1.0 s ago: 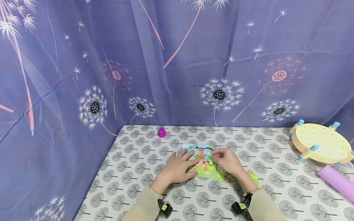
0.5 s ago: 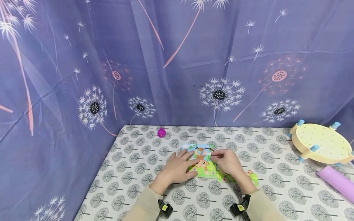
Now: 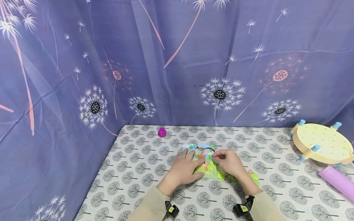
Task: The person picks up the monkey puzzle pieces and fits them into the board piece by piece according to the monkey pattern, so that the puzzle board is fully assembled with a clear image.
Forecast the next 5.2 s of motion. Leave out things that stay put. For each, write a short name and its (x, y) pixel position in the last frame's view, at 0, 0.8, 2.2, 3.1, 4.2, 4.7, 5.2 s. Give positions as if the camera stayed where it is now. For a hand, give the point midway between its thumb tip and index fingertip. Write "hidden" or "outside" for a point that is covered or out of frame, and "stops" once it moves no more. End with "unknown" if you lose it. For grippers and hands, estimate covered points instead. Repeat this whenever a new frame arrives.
green corner puzzle piece with yellow flower: (222, 176) (223, 175) (210, 168) (187, 165) (187, 170) stops
left hand: (207, 165) (203, 165) (190, 163) unknown
right hand: (214, 158) (225, 177) (216, 166) (192, 164) (198, 163) (221, 163) (238, 174)

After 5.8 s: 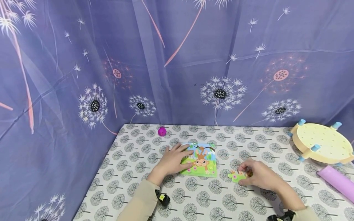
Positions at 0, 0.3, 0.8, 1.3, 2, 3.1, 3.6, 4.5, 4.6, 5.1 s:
green puzzle piece with pink flower: (237, 176) (237, 177) (230, 172) (211, 169) (196, 168) (199, 170) stops
right hand: (240, 178) (241, 176) (237, 170) (217, 165) (202, 164) (205, 168) (210, 168) (249, 177) stops

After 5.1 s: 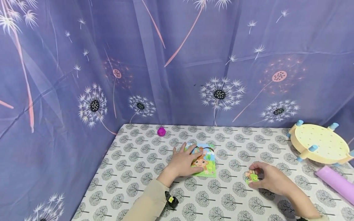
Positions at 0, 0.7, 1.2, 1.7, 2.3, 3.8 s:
green corner puzzle piece with orange monkey part: (252, 177) (252, 178) (251, 177) (238, 170) (217, 167) (209, 168)
right hand: (249, 179) (252, 176) (255, 175) (243, 169) (223, 165) (211, 166)

